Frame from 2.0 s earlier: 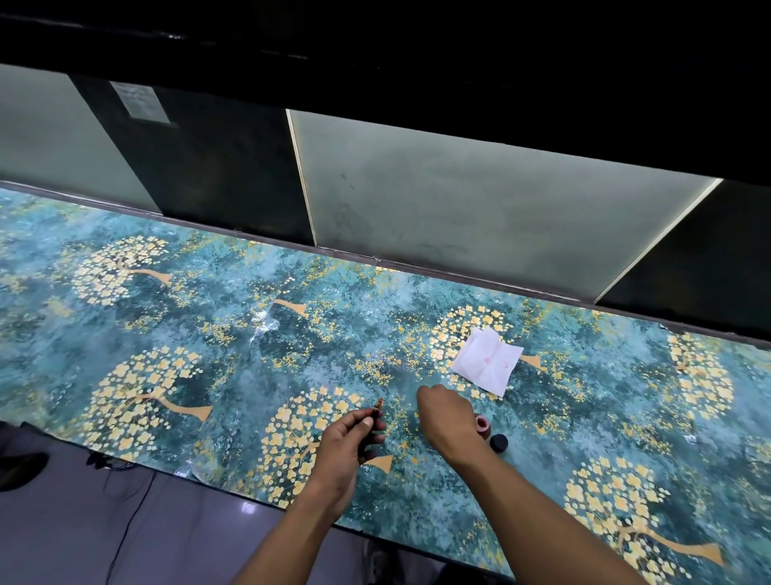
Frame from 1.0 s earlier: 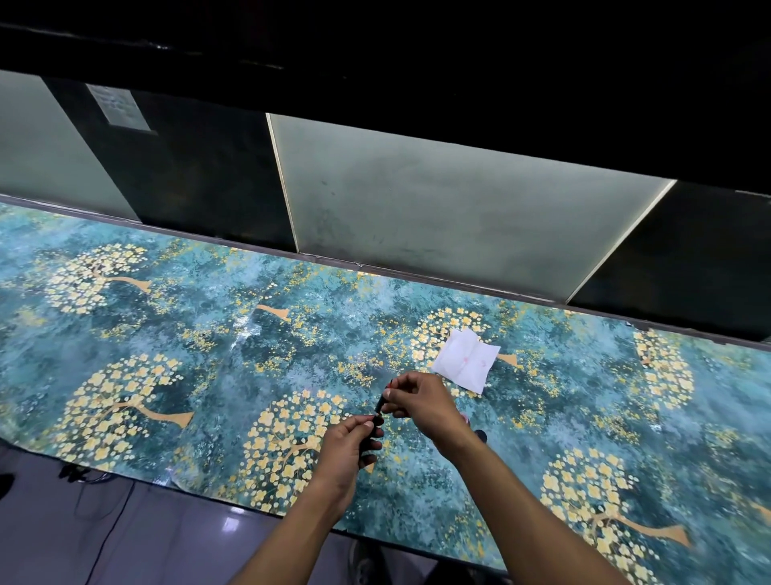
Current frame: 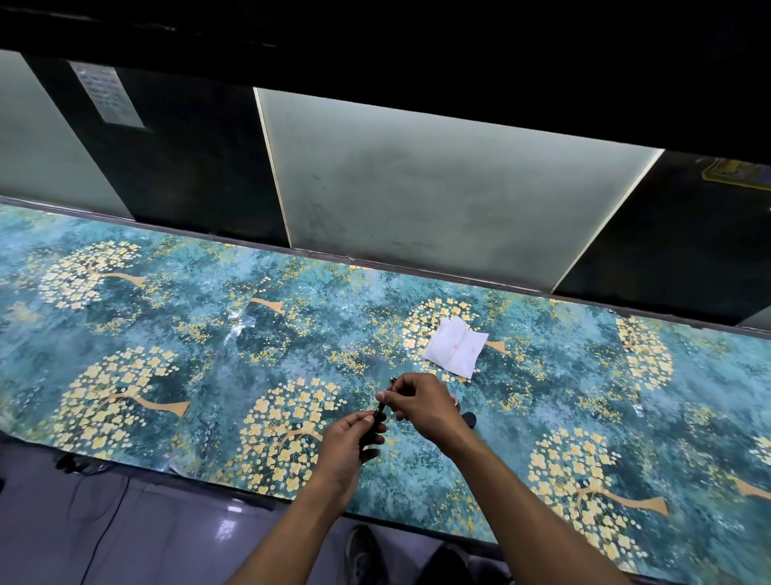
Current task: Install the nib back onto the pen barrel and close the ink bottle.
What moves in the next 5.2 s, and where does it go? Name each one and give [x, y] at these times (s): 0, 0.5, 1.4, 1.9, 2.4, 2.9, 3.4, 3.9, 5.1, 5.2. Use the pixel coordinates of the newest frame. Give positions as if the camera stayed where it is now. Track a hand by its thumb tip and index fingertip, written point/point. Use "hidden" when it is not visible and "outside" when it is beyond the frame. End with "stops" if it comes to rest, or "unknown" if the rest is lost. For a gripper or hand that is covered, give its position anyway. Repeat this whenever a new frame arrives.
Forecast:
black pen barrel: [370, 434] [378, 433] [377, 427] [386, 421] [387, 412] [391, 412] [392, 414] [391, 416] [343, 421] [344, 421]
black pen nib section: [382, 405] [388, 404] [390, 401] [399, 392] [402, 382] [404, 370] [406, 370] [404, 372] [359, 384] [360, 383]
left hand: [372, 418]/[385, 417] [379, 415]/[393, 417] [386, 414]/[389, 408] [396, 403]/[399, 397] [399, 395]/[404, 387] [401, 394]/[404, 386] [402, 396]/[405, 387] [400, 396]/[405, 390] [350, 411]/[348, 404] [353, 409]/[351, 402]
right hand: [378, 394]/[389, 401] [382, 396]/[394, 402] [389, 389]/[389, 391] [394, 379]/[398, 385] [397, 371]/[403, 380] [395, 369]/[406, 378] [394, 372]/[406, 382] [396, 377]/[404, 386] [385, 369]/[384, 366] [383, 351]/[384, 347]

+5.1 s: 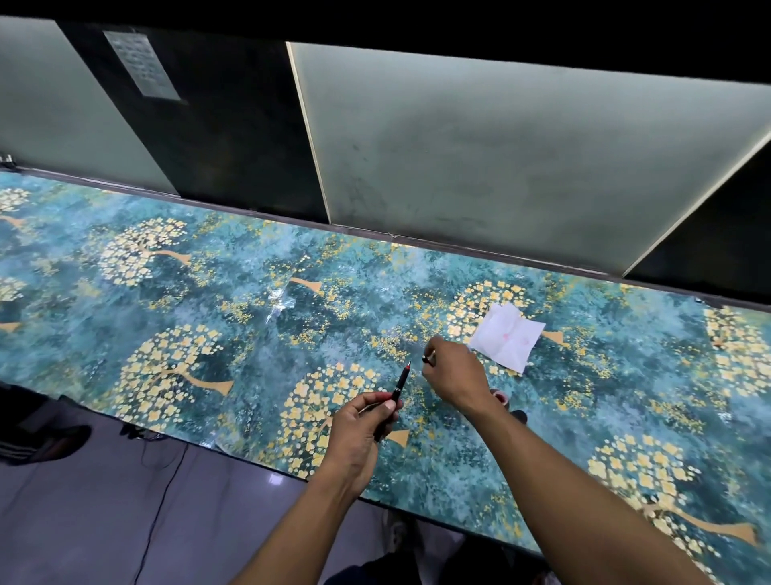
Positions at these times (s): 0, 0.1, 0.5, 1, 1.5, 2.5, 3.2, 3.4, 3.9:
black pen barrel: [385, 417] [387, 418] [409, 416] [422, 425] [445, 437] [452, 408] hidden hidden hidden
black pen nib section: [402, 379] [404, 378] [425, 375] hidden hidden hidden hidden hidden hidden
black pen cap with clip: [429, 357] [422, 355] [441, 341] [435, 368] [455, 381] [452, 387] stops
black ink bottle cap: [518, 417] [518, 417] hidden hidden hidden [527, 419] [516, 398] [510, 397] [498, 396]
left hand: [393, 407]/[391, 399] [396, 406]/[394, 398] [417, 404]/[415, 396] [428, 409]/[426, 401] [453, 418]/[452, 412] [471, 411]/[460, 397] [506, 419]/[506, 393] [502, 419]/[505, 395] [492, 413]/[504, 401]
right hand: [430, 362]/[430, 358] [429, 344]/[430, 339] [449, 337]/[448, 327] [440, 367]/[439, 355] [473, 375]/[469, 364] [524, 428]/[526, 412] [516, 409]/[510, 392] [513, 406]/[511, 395] [500, 393]/[511, 395]

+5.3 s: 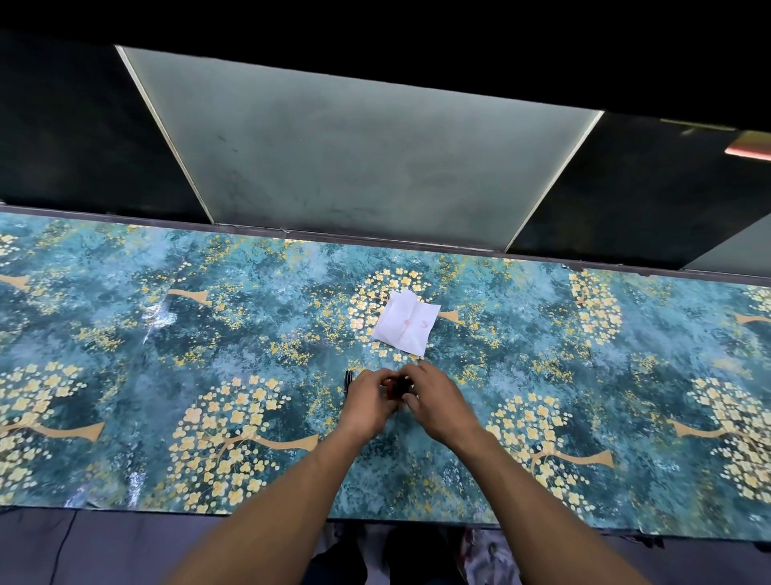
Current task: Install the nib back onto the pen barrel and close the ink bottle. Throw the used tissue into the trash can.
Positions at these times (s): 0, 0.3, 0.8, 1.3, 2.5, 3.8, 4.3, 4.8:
ink-stained white tissue: [406, 322] [406, 322] [406, 322] [406, 322] [406, 322] [451, 388] [514, 501] outside
left hand: [395, 405]/[402, 381] [393, 400]/[401, 381] [391, 401]/[401, 384] [394, 403]/[401, 381] [394, 409]/[385, 380] [404, 447]/[395, 432] [498, 516]/[508, 493] outside
right hand: [401, 396]/[403, 381] [391, 388]/[400, 373] [389, 389]/[399, 378] [396, 388]/[405, 379] [430, 366]/[434, 351] [475, 408]/[471, 397] [544, 530]/[539, 530] outside

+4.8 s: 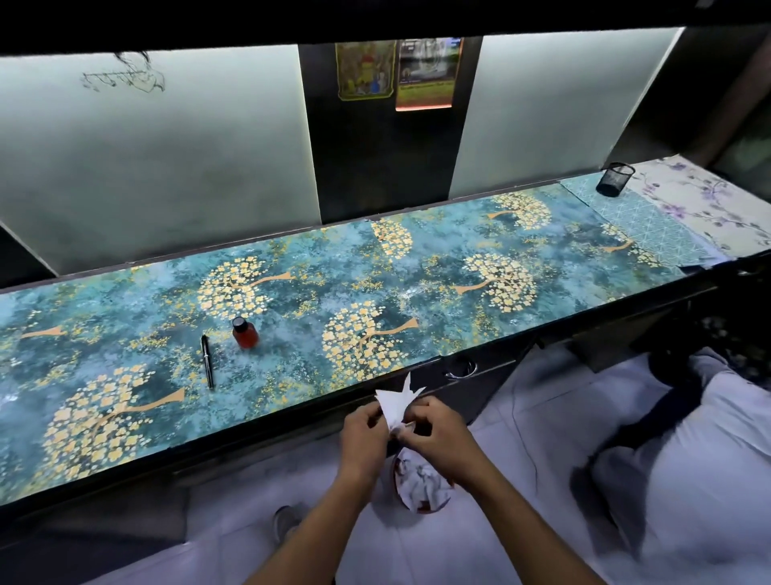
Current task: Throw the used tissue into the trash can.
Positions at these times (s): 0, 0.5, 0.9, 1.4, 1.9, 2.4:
ink-stained white tissue: [398, 405] [406, 432] [421, 426] [429, 433] [444, 447] [459, 423]
left hand: [393, 424]/[403, 418] [400, 440]/[399, 447] [413, 424]/[415, 419] [432, 444]/[432, 430] [442, 446]/[435, 432] [418, 449]/[412, 431]
right hand: [402, 430]/[404, 432] [407, 443]/[407, 439] [424, 429]/[420, 420] [439, 437]/[435, 433] [445, 446]/[441, 438] [464, 433]/[469, 425]

